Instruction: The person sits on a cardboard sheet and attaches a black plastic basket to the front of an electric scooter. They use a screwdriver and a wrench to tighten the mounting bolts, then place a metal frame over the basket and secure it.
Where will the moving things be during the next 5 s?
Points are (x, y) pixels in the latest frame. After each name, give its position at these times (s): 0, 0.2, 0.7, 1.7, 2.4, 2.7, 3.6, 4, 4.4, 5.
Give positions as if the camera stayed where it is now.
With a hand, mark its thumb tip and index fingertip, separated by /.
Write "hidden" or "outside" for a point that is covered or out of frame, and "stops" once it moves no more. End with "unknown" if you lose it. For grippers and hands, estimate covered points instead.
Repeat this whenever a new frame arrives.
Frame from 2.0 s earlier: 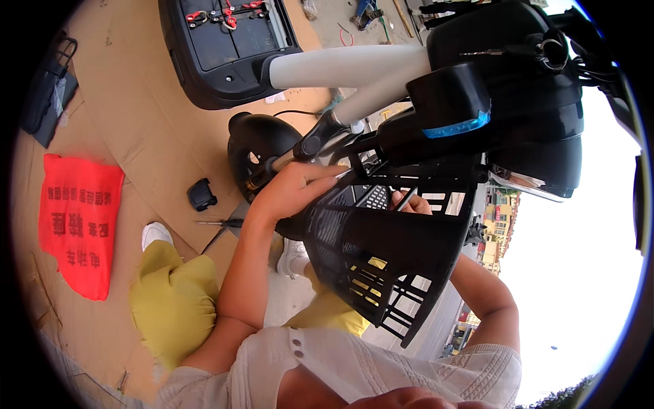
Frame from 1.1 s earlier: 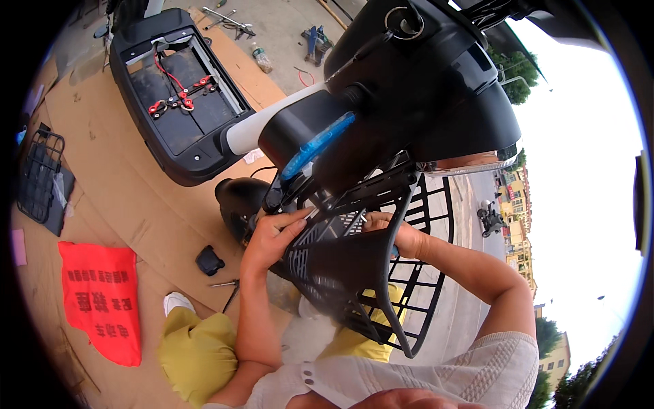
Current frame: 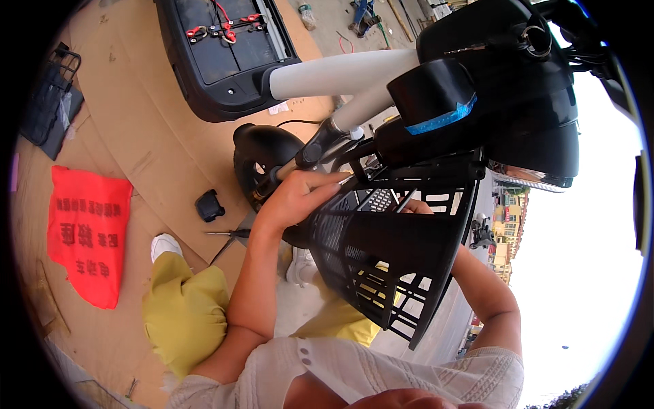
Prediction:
right hand: (395, 213)/(391, 216) (398, 208)/(398, 209) (401, 201)/(402, 227) (394, 205)/(393, 219) (401, 200)/(395, 212) (397, 216)/(396, 205) (409, 228)/(408, 216) (396, 241)/(401, 238) (396, 230)/(400, 228) (399, 234)/(402, 232)

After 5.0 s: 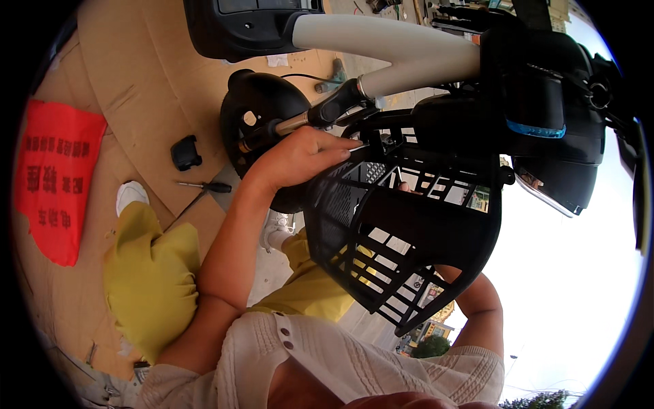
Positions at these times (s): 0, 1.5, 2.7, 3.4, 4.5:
right hand: (388, 213)/(391, 211) (401, 229)/(401, 227) (408, 215)/(407, 213) (350, 201)/(347, 199) (391, 179)/(374, 201)

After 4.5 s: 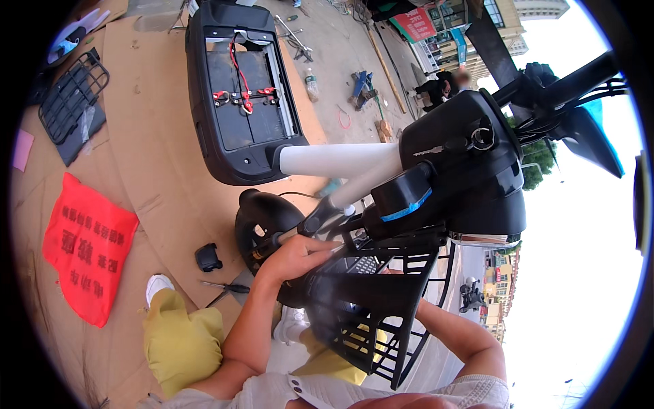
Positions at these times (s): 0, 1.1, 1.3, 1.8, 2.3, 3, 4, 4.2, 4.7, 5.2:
black plastic basket: (376, 305) (376, 305) (376, 305) (376, 305) (376, 305) (376, 305) (399, 285) (398, 285) (398, 289) (401, 295)
metal ring wrench: (337, 248) (341, 249) (340, 249) (338, 247) (300, 272) (251, 302) (399, 201) (406, 206) (412, 221) (410, 224)
teal-handled screwdriver: hidden (389, 270) (392, 275) (389, 263) (458, 325) (318, 351) (445, 278) (447, 269) (447, 268) (449, 278)
left hand: (330, 255)/(337, 244) (332, 256)/(340, 245) (333, 257)/(340, 248) (332, 254)/(337, 244) (309, 228)/(315, 227) (252, 290)/(258, 284) (388, 235)/(382, 209) (387, 242)/(385, 220) (395, 250)/(394, 223) (392, 255)/(390, 227)
right hand: (381, 266)/(370, 287) (385, 265)/(382, 285) (387, 266)/(386, 288) (391, 263)/(392, 284) (457, 326)/(441, 334) (318, 348)/(309, 352) (443, 274)/(436, 271) (444, 266)/(437, 265) (444, 263)/(437, 263) (446, 275)/(434, 277)

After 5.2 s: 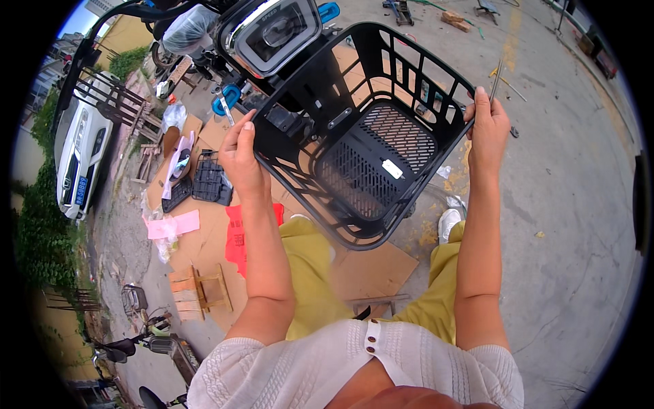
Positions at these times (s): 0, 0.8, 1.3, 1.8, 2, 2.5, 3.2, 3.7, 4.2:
teal-handled screwdriver: (495, 90) (495, 89) (507, 63) (382, 149) (385, 156) (387, 150) (376, 150) (395, 144) (412, 148)
left hand: (247, 123)/(251, 111) (248, 123)/(254, 110) (251, 121)/(255, 109) (256, 118)/(261, 108) (256, 119)/(260, 109) (262, 115)/(267, 105) (255, 121)/(259, 111) stops
right hand: (481, 89)/(471, 101) (483, 87)/(473, 103) (481, 77)/(475, 75) (373, 141)/(381, 151) (376, 151)/(384, 158) (379, 160)/(385, 151) (362, 139)/(373, 150) (384, 143)/(389, 148) (418, 157)/(415, 151)

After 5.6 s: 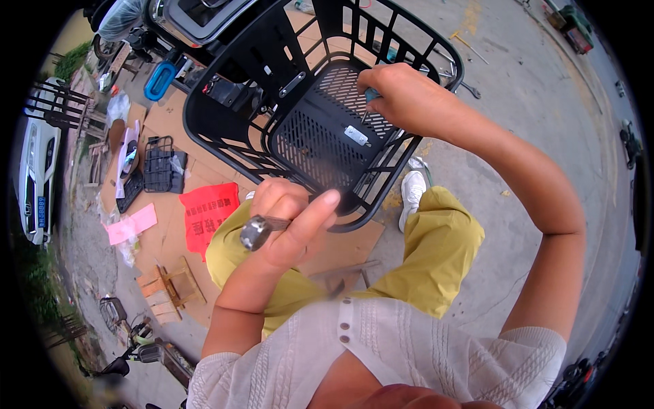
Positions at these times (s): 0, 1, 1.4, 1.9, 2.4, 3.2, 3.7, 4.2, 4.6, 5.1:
metal ring wrench: (262, 229) (263, 245) (263, 246) (257, 242) (263, 237) (305, 203) (367, 173) (412, 176) (407, 173) (403, 167)
teal-handled screwdriver: (370, 100) (365, 101) (364, 102) (362, 103) (363, 104) (353, 115) (349, 110) (370, 96) (375, 94) (382, 90)
left hand: (332, 206)/(340, 190) (332, 207)/(347, 190) (331, 206)/(346, 191) (330, 206)/(345, 189) (332, 207)/(347, 190) (346, 203)/(351, 190) (355, 194)/(353, 188) (387, 185)/(373, 198) stops
right hand: (374, 108)/(368, 93) (374, 108)/(364, 92) (373, 109)/(363, 94) (372, 111)/(363, 95) (371, 111)/(363, 96) (356, 108)/(372, 97) (351, 105)/(361, 86) (365, 95)/(374, 82) (382, 84)/(398, 77) (368, 87)/(375, 78)

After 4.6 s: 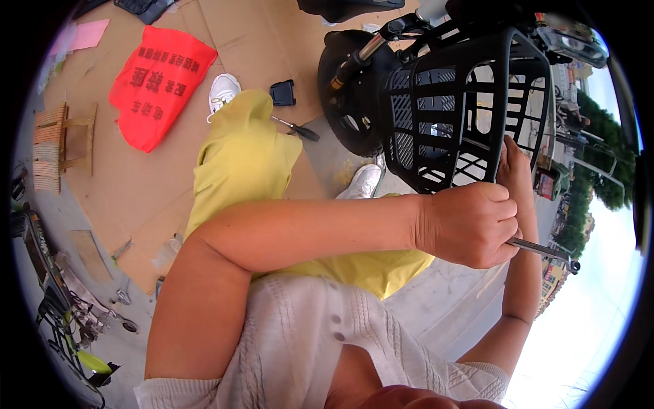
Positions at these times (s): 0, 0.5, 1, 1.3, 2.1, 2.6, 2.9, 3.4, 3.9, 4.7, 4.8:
metal ring wrench: (540, 251) (540, 246) (538, 245) (538, 247) (538, 247) (541, 251) (536, 250) (505, 216) (512, 171) (508, 172) (506, 170)
teal-handled screwdriver: (489, 142) (496, 147) (493, 145) (494, 146) (491, 147) (477, 150) (479, 148) (484, 151) (472, 148) (471, 148) (464, 149)
left hand: (506, 234)/(487, 236) (504, 233)/(488, 235) (504, 233)/(490, 232) (504, 235)/(489, 234) (505, 235)/(488, 234) (503, 235)/(490, 236) (503, 232)/(487, 237) (490, 215)/(498, 220) (499, 222)/(505, 206) (494, 214)/(512, 212) (492, 212)/(511, 212)
right hand: (492, 138)/(495, 140) (492, 135)/(497, 134) (490, 144)/(491, 134) (495, 136)/(498, 135) (488, 144)/(492, 146) (478, 149)/(474, 138) (482, 145)/(477, 149) (483, 159)/(484, 148) (475, 157)/(472, 146) stops

